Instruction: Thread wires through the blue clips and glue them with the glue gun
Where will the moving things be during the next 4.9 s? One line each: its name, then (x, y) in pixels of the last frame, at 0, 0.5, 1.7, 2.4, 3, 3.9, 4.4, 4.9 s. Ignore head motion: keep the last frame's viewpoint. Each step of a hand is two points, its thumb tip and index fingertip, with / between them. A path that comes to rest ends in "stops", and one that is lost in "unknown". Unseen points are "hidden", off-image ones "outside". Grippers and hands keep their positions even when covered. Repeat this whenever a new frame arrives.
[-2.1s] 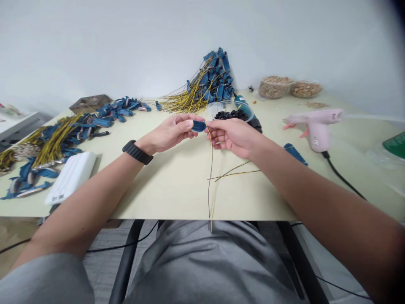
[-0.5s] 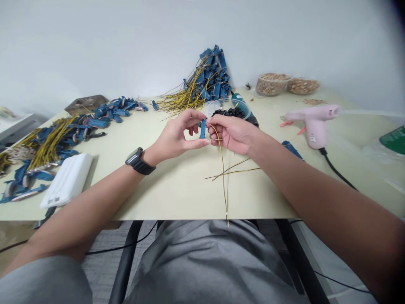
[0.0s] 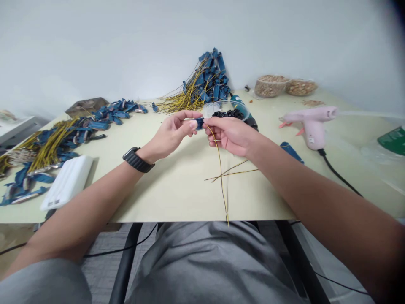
blue clip with yellow wire: (199, 123) (190, 115) (183, 126) (186, 129) (189, 129) (189, 128) (189, 127) (186, 124)
left hand: (202, 120)/(201, 119) (185, 98)/(197, 118) (165, 118)/(191, 123) (176, 122)/(198, 124) (181, 122)/(199, 125) (182, 121)/(199, 123) (181, 118)/(199, 124) (178, 110)/(195, 121)
right hand: (201, 122)/(206, 127) (193, 126)/(198, 132) (193, 133)/(187, 129) (192, 129)/(189, 127) (194, 129)/(194, 128) (193, 128)/(196, 128) (194, 128)/(192, 127) (196, 135)/(195, 132)

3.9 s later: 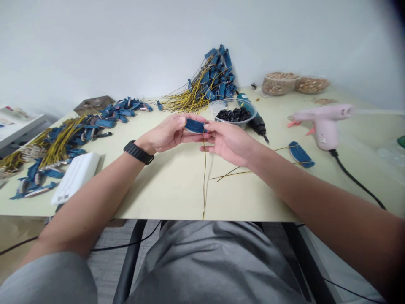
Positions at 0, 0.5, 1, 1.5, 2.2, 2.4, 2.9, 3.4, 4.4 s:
pink hot glue gun: (325, 119) (325, 119) (325, 119) (325, 119) (325, 119) (325, 119) (325, 119) (325, 119) (292, 88)
left hand: (189, 119)/(205, 122) (188, 115)/(205, 122) (185, 108)/(201, 119) (188, 105)/(203, 119) (187, 101)/(203, 119) (187, 101)/(203, 120) (187, 103)/(201, 121) (189, 113)/(205, 127) (193, 113)/(204, 131)
right hand: (199, 127)/(202, 126) (200, 126)/(198, 125) (202, 133)/(201, 130) (197, 138)/(198, 141) (197, 139)/(198, 141) (197, 138)/(198, 141) (196, 142)/(200, 144) (313, 149)/(338, 166) (266, 114)/(263, 120)

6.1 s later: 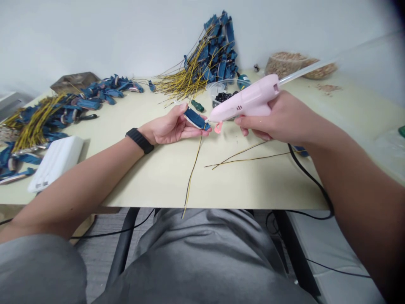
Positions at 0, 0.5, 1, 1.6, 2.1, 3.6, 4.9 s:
left hand: (192, 97)/(204, 123) (194, 99)/(203, 122) (193, 100)/(203, 122) (194, 104)/(205, 124) (193, 103)/(204, 123) (194, 106)/(204, 122) (191, 102)/(206, 124)
right hand: (236, 124)/(240, 125) (236, 125)/(240, 126) (237, 126)/(249, 129) (236, 126)/(250, 127) stops

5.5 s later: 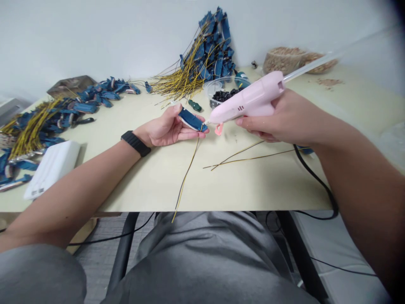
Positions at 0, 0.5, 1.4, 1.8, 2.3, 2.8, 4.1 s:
blue clip with yellow wire: (192, 120) (192, 120) (193, 121) (194, 121) (194, 123) (197, 125) (183, 131)
left hand: (187, 103)/(203, 122) (186, 102)/(203, 121) (185, 100)/(203, 123) (188, 100)/(204, 123) (189, 102)/(204, 124) (193, 105)/(205, 127) (171, 114)/(193, 136)
right hand: (237, 127)/(253, 124) (237, 127)/(253, 125) (239, 127)/(251, 124) (238, 127)/(251, 124) (237, 126)/(250, 125) (234, 128)/(239, 128) unknown

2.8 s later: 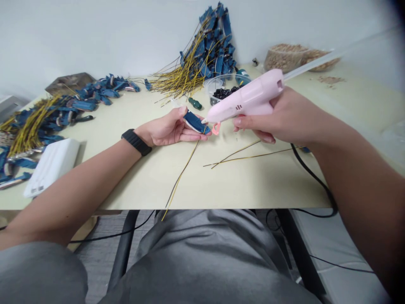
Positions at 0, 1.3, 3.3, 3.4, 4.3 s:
blue clip with yellow wire: (197, 123) (183, 129) (172, 153) (171, 153) (168, 153)
blue clip with yellow wire: (305, 149) (305, 149) (305, 149) (305, 149) (303, 139)
pink hot glue gun: (249, 97) hidden (344, 96) stops
left hand: (193, 103)/(205, 126) (171, 112)/(193, 134) (141, 140)/(178, 164) (144, 143)/(179, 165) (144, 151)/(179, 164)

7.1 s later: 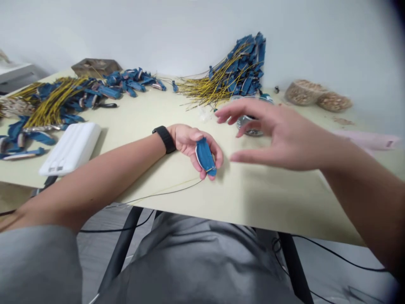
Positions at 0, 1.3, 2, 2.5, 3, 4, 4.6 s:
blue clip with yellow wire: (206, 157) (207, 156) (230, 149) stops
left hand: (200, 131)/(209, 167) (211, 137)/(221, 164) (247, 128)/(224, 126) (231, 171)/(231, 141) (234, 170)/(230, 143) stops
right hand: (224, 158)/(209, 121) (214, 177)/(197, 138) (228, 163)/(230, 149) (238, 154)/(238, 143) (237, 159)/(237, 161) (235, 156)/(232, 161) (233, 157)/(233, 162)

